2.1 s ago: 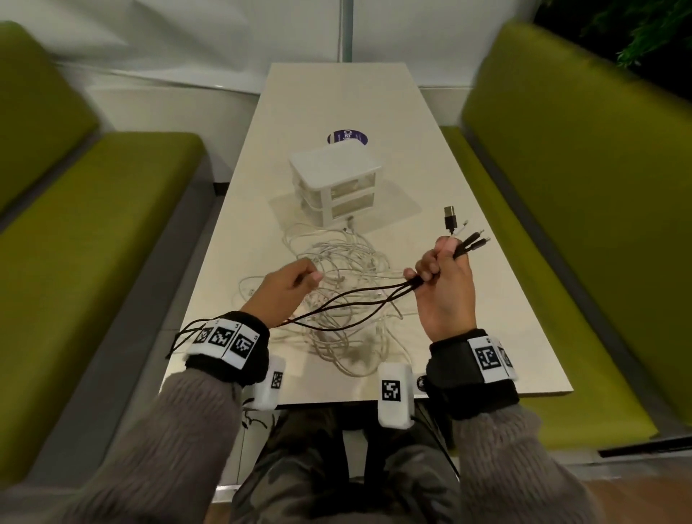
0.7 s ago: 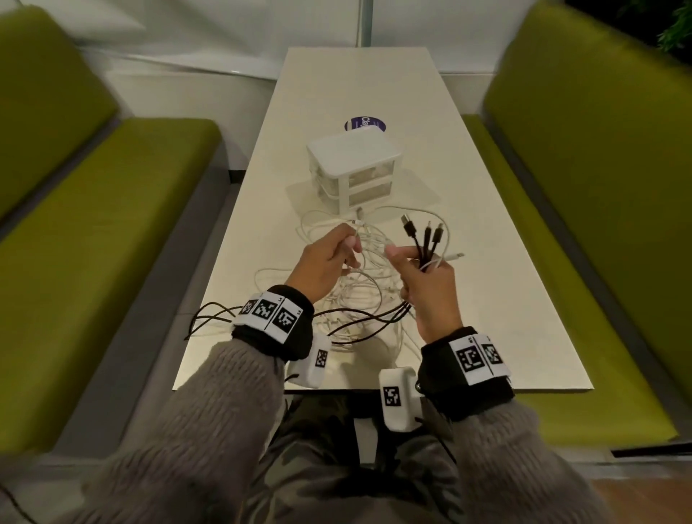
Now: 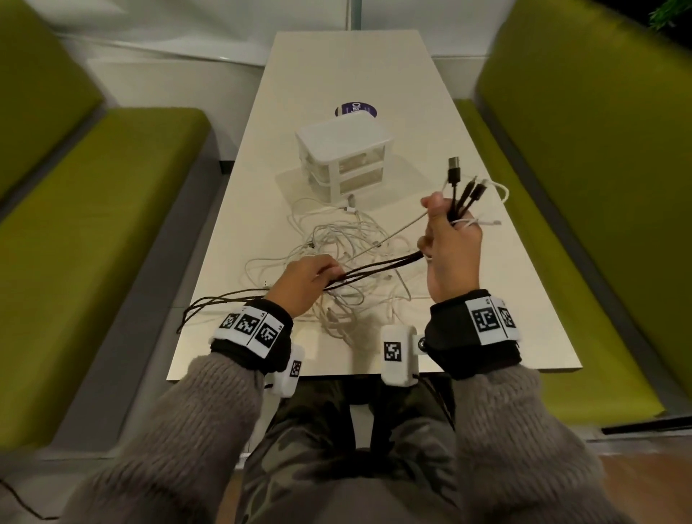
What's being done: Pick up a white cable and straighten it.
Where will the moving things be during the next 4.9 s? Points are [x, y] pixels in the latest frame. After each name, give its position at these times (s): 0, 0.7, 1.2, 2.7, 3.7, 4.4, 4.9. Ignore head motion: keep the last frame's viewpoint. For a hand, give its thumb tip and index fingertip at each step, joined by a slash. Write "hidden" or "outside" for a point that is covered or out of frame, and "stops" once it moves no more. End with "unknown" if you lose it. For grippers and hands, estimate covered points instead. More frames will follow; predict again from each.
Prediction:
bundle of black cables: [362, 272] [353, 308] [359, 286] [351, 289] [352, 300] [341, 287] [341, 300]
white cable: [389, 237] [375, 239] [384, 230] [365, 245] [381, 228] [373, 237] [370, 200]
left hand: [340, 265]/[342, 277] [370, 232]/[369, 243] [355, 247]/[355, 267] [331, 256]/[330, 257] [368, 229]/[364, 231] [335, 247]/[334, 252] [337, 229]/[334, 236]
right hand: [434, 196]/[425, 205] [378, 221]/[378, 237] [407, 213]/[405, 228] [398, 232]/[405, 231] [369, 221]/[386, 237] [421, 212]/[419, 221] [408, 213]/[395, 230]

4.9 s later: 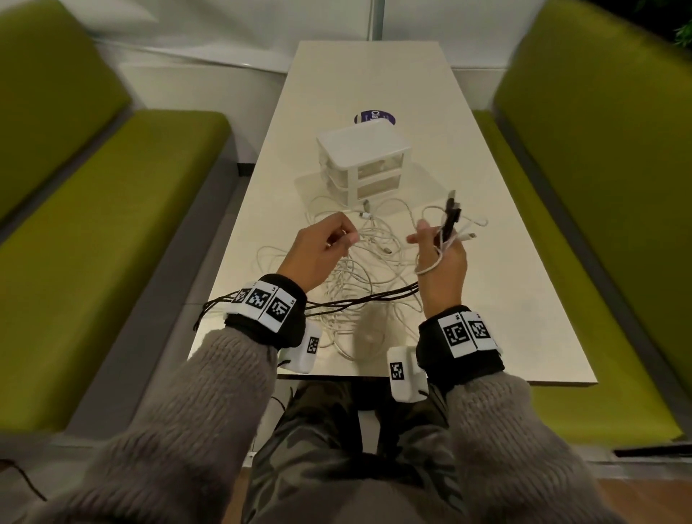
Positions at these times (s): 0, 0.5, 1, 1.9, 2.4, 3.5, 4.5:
bundle of black cables: [357, 301] [354, 315] [328, 316] [361, 335] [353, 330] [381, 280] [321, 263]
white cable: [389, 205] [349, 278] [228, 256] [362, 238] [259, 217] [231, 279] [299, 261]
left hand: [356, 232]/[353, 238] [361, 270]/[375, 270] [158, 291]/[160, 302] [368, 237]/[375, 243] [348, 228]/[331, 246] [375, 286]/[375, 299] [206, 268]/[190, 279]
right hand: [426, 218]/[413, 236] [365, 247]/[380, 255] [420, 234]/[413, 246] [396, 271]/[383, 281] [395, 255]/[393, 262] [401, 244]/[381, 239] [469, 217]/[458, 226]

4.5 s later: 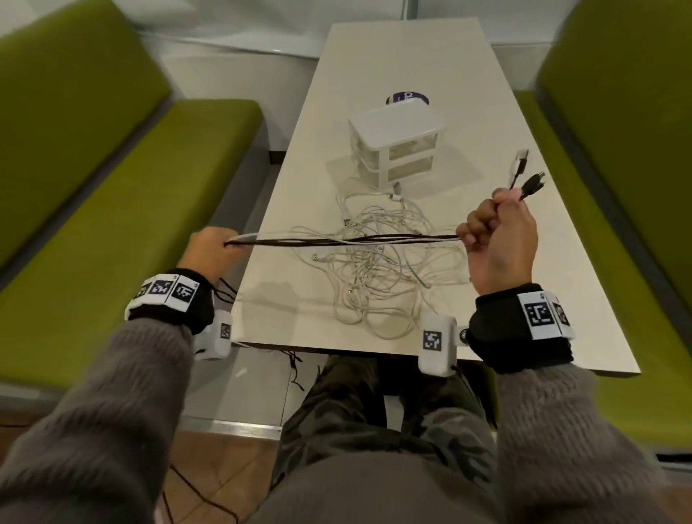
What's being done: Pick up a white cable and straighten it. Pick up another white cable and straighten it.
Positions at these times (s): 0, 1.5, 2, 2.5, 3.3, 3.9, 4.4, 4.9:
bundle of black cables: [351, 240] [395, 276] [409, 285] [381, 276] [395, 276] [407, 277] [406, 278] [400, 275]
white cable: [330, 238] [293, 254] [296, 267] [371, 278] [400, 271] [303, 233] [303, 240] [285, 251]
white USB cable: hidden hidden hidden [338, 239] [363, 182] [419, 209] [423, 214] [432, 240]
left hand: [242, 245]/[228, 254] [387, 278]/[377, 283] [398, 279]/[388, 299] [326, 245]/[327, 240] [359, 154]/[363, 151] [405, 203]/[413, 188] [423, 212]/[419, 192] [412, 238]/[405, 259]
right hand: [505, 194]/[494, 203] [494, 219]/[482, 228] [489, 230]/[472, 239] [483, 222]/[467, 233] [469, 224]/[462, 224] [425, 220]/[422, 214] [427, 211]/[413, 206] [481, 210]/[461, 223]

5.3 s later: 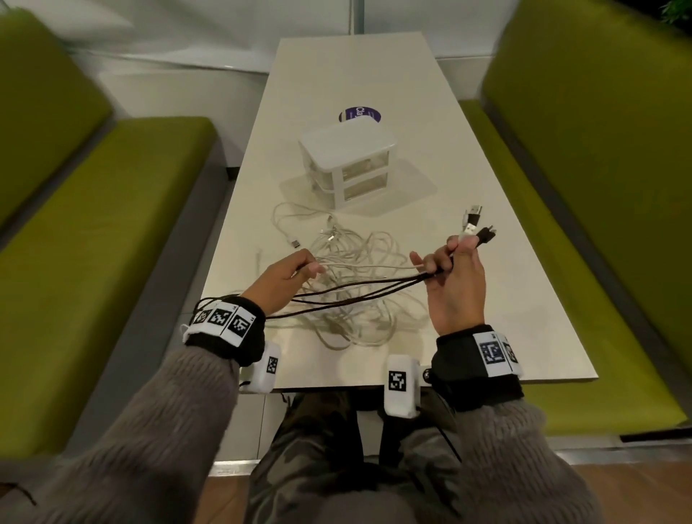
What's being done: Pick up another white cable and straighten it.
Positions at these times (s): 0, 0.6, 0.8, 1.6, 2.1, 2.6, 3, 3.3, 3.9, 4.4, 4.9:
bundle of black cables: [351, 295] [366, 299] [368, 296] [362, 309] [373, 291] [362, 311] [361, 315] [366, 294] [362, 309] [365, 304] [362, 302]
white cable: [242, 280] [256, 263] [256, 270] [254, 269] [265, 289] [258, 282] [258, 285] [264, 281] [256, 282] [246, 274] [250, 281]
white USB cable: [368, 267] [404, 234] [411, 238] [422, 237] [414, 252] [419, 229] [426, 240] [415, 241] [418, 227] [424, 221] [450, 244]
tangle of white cables: [348, 279] [348, 279] [348, 279] [348, 279] [348, 279] [348, 279] [348, 279] [348, 279] [393, 258] [409, 269] [388, 270]
left hand: [321, 264]/[322, 275] [401, 224]/[395, 237] [407, 232]/[401, 253] [386, 246]/[396, 255] [370, 272]/[370, 288] [393, 241]/[393, 255] [395, 245]/[392, 256] [371, 261]/[373, 279] [371, 244]/[380, 251] [386, 242]/[397, 244] [384, 270]/[387, 268]
right hand: [470, 234]/[446, 246] [395, 225]/[395, 232] [424, 225]/[411, 243] [388, 244]/[394, 236] [455, 228]/[444, 237] [412, 231]/[403, 247] [406, 245]/[399, 264] [456, 222]/[447, 236] [429, 237]/[427, 255] [392, 236]/[392, 231] [411, 236]/[414, 233]

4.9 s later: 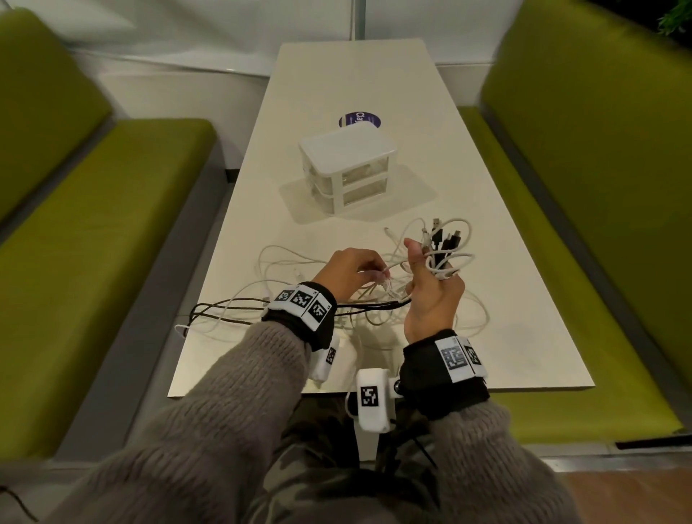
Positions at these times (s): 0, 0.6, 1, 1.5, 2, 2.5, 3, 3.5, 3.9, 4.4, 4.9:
white USB cable: [449, 251] [466, 255] [450, 258] [448, 254] [406, 247] [421, 250] [458, 260] [463, 253] [417, 251] [409, 233] [439, 241]
tangle of white cables: [387, 279] [385, 253] [391, 225] [380, 244] [378, 254] [378, 267] [375, 260] [372, 265] [369, 265] [370, 261] [375, 260]
left hand: [382, 276]/[386, 274] [367, 245]/[372, 244] [365, 204]/[369, 204] [358, 230]/[361, 231] [365, 259]/[376, 253] [370, 261]/[378, 251] [380, 253]/[381, 252] [369, 250]/[375, 249] [360, 246]/[369, 246] [372, 257]/[375, 255] [384, 258]/[386, 241]
right hand: [410, 243]/[413, 240] [424, 240]/[431, 251] [411, 245]/[412, 257] [403, 245]/[404, 250] [373, 254]/[376, 261] [383, 247]/[380, 255] [404, 243]/[406, 261] [418, 245]/[420, 267] [361, 251]/[379, 233] [371, 230]/[373, 227] [397, 231]/[391, 237]

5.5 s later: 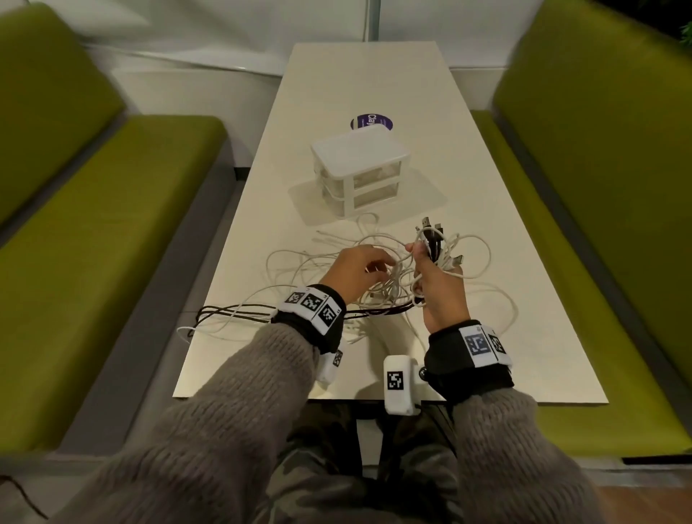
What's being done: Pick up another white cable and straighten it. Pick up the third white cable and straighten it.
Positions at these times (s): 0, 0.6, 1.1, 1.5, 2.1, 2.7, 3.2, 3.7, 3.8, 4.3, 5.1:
bundle of black cables: [365, 312] [368, 310] [366, 320] [367, 325] [364, 302] [306, 321] [357, 324] [336, 334] [337, 336] [342, 336] [296, 335]
white cable: [254, 296] [259, 292] [254, 300] [255, 301] [220, 319] [250, 288] [241, 313] [220, 321] [215, 323] [223, 320] [238, 322]
white USB cable: [456, 254] [462, 258] [432, 269] [445, 266] [482, 264] [483, 268] [475, 292] [482, 286] [479, 285] [385, 283] [414, 324]
tangle of white cables: [387, 272] [390, 271] [389, 265] [389, 264] [365, 279] stops
left hand: [385, 274]/[393, 264] [384, 260]/[387, 257] [384, 250]/[382, 244] [368, 238]/[368, 242] [345, 238]/[344, 241] [393, 289]/[395, 230] [376, 285]/[364, 287] [238, 287]/[231, 273] [307, 275]/[300, 250] [336, 278]/[337, 290] [403, 304]/[405, 323]
right hand: [417, 241]/[408, 247] [423, 243]/[416, 250] [391, 272]/[392, 272] [406, 279]/[414, 282] [432, 239]/[441, 253] [454, 241]/[443, 271] [445, 253]/[439, 280] [445, 251]/[443, 285] [439, 251]/[439, 286] [443, 253]/[435, 279] [450, 250]/[436, 289]

